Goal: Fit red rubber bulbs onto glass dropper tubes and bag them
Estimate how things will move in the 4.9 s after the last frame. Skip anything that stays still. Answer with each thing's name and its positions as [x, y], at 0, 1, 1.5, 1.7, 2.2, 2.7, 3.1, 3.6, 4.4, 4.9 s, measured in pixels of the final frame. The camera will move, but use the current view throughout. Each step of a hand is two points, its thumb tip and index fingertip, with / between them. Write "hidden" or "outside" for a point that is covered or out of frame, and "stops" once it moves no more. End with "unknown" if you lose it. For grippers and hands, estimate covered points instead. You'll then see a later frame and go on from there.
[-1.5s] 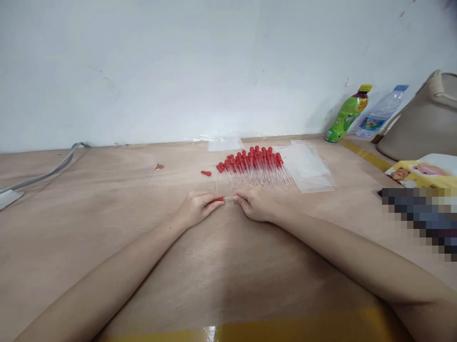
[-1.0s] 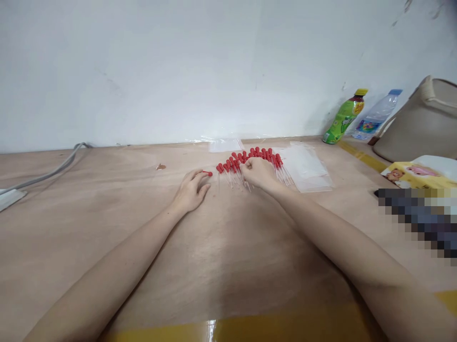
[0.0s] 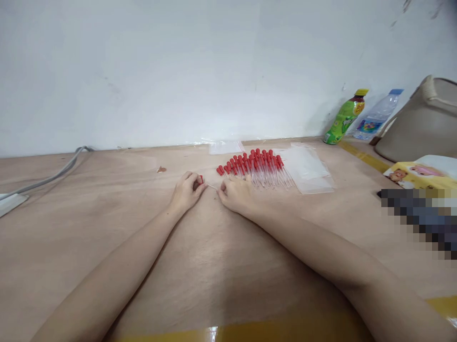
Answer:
red rubber bulb: [201, 180] [218, 191] [220, 196] [220, 198] [220, 197] [220, 199] [220, 201] [222, 187] [232, 164] hidden
clear glass dropper tube: [213, 188] [231, 193] [231, 196] [232, 197] [234, 196] [234, 198] [233, 199] [236, 189] hidden hidden
left hand: [206, 184]/[202, 185] [221, 195]/[220, 191] [222, 198]/[224, 196] [224, 200]/[225, 200] [223, 200]/[224, 197] [225, 203]/[225, 201] [226, 204]/[225, 202] [218, 196]/[214, 181] [218, 197]/[214, 183] [216, 198]/[212, 185]
right hand: [220, 189]/[224, 191] [238, 195]/[237, 196] [239, 196]/[237, 199] [240, 195]/[239, 199] [242, 197]/[240, 197] [240, 196]/[240, 201] [236, 197]/[239, 204] [242, 191]/[241, 195] [231, 169]/[237, 175] [256, 179]/[260, 184]

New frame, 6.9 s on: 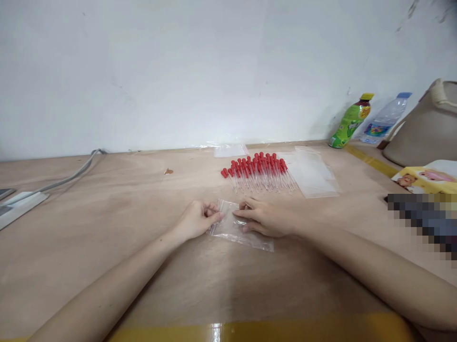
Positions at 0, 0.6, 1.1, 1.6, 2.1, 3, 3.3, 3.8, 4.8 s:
clear zip bag: [241, 227] [237, 216] [241, 217] stops
glass dropper with red bulb: [229, 180] [229, 180] [229, 180] [222, 182] [197, 202] [234, 214] [236, 214] [239, 222] [237, 219]
left hand: [224, 216]/[219, 218] [221, 199]/[217, 205] [218, 176]/[216, 176] [213, 167]/[212, 170] [182, 191]/[183, 191] [216, 216]/[215, 206] [218, 218]/[216, 204] [222, 225]/[223, 205] [214, 166]/[212, 171]
right hand: [243, 228]/[235, 217] [244, 235]/[239, 201] [254, 235]/[241, 207] [254, 235]/[241, 208] unknown

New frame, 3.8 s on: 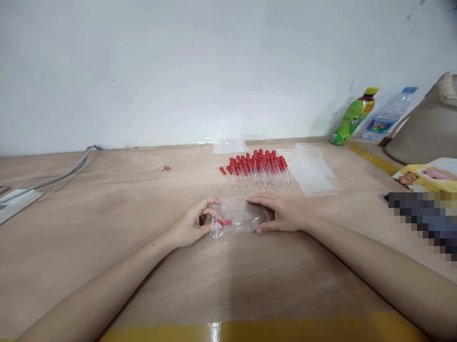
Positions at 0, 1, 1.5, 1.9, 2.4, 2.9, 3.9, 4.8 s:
clear zip bag: [241, 217] [239, 216] [239, 217] [238, 216] [238, 216] [233, 213] stops
glass dropper with red bulb: [228, 179] [221, 177] [188, 203] [217, 210] [235, 214] stops
glass dropper with red bulb: hidden hidden hidden hidden hidden [235, 169] [222, 168] [211, 207]
left hand: [220, 224]/[221, 203] [212, 163]/[210, 168] [172, 194]/[169, 195] [202, 212]/[197, 205] [216, 215]/[218, 195] [207, 213]/[210, 193] [212, 152]/[212, 157] [199, 207]/[197, 201]
right hand: [260, 235]/[247, 201] [258, 225]/[247, 202] [259, 226]/[246, 202] [259, 226]/[247, 202] [259, 226]/[246, 202] [253, 224]/[242, 201] [253, 220]/[243, 205] [253, 220]/[243, 206]

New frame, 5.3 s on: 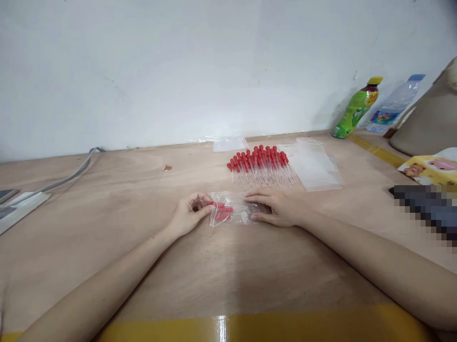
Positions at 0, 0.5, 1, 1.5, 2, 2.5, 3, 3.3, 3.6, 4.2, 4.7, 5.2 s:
glass dropper with red bulb: [225, 204] [233, 204] [232, 202] [232, 210] stops
glass dropper with red bulb: hidden hidden hidden hidden [235, 169] [233, 165] [180, 195] [189, 197] [188, 196] [192, 202] [209, 207] [216, 211]
left hand: [213, 208]/[210, 203] [217, 215]/[215, 203] [214, 218]/[218, 204] [213, 223]/[217, 211] [221, 178]/[218, 174] [236, 165]/[228, 158] [177, 192]/[164, 185] [187, 195]/[174, 192] [187, 195]/[175, 192] [192, 199]/[184, 196] [205, 212]/[204, 206] [210, 215]/[208, 206]
right hand: [254, 219]/[244, 202] [254, 218]/[244, 201] [258, 219]/[248, 206] [258, 222]/[251, 210] [260, 227]/[251, 208] [260, 229]/[247, 207] stops

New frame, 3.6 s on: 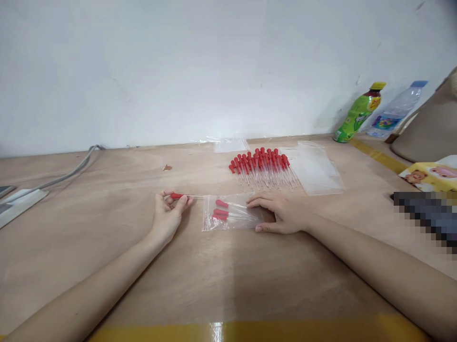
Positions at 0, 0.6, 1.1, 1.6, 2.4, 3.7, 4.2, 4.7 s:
glass dropper with red bulb: [189, 197] [193, 203] [209, 209] [216, 213] [227, 211] [230, 208] stops
glass dropper with red bulb: hidden hidden hidden hidden [237, 175] [237, 175] [236, 174] [177, 193]
left hand: [187, 196]/[175, 193] [192, 200]/[184, 197] [205, 213]/[204, 208] [210, 217]/[208, 207] [211, 209]/[208, 202] [206, 185]/[205, 184] [230, 158]/[228, 158] [164, 185]/[162, 185]
right hand: [260, 232]/[248, 209] [260, 233]/[248, 209] [260, 232]/[247, 210] [260, 232]/[247, 210] [255, 225]/[245, 212] stops

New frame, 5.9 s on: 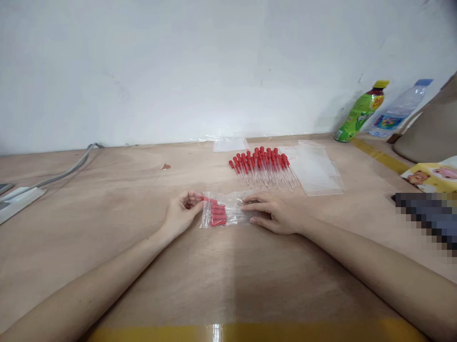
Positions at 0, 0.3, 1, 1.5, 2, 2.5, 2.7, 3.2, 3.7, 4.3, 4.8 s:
clear zip bag: [230, 210] [230, 210] [228, 210] [224, 212] [222, 212] [220, 212] [214, 214] [174, 191] [174, 186] stops
clear zip bag: hidden hidden hidden hidden [317, 172] [317, 172] [317, 172] [314, 172] [317, 169] [236, 225] [239, 217]
left hand: [208, 202]/[202, 199] [209, 202]/[204, 200] [208, 205]/[210, 199] [205, 206]/[202, 211] [193, 206]/[196, 209] [211, 238]/[227, 215] [198, 235]/[214, 216] [189, 200]/[181, 190] [188, 189]/[185, 184] [209, 221]/[217, 203] [224, 222]/[236, 209]
right hand: [253, 222]/[241, 211] [253, 222]/[241, 213] [254, 223]/[242, 213] [254, 223]/[247, 214] [254, 222]/[245, 213] [254, 218]/[244, 213] [267, 190]/[262, 187] [301, 164]/[310, 161] [314, 158]/[313, 160] [268, 223]/[260, 221] [256, 227]/[242, 209]

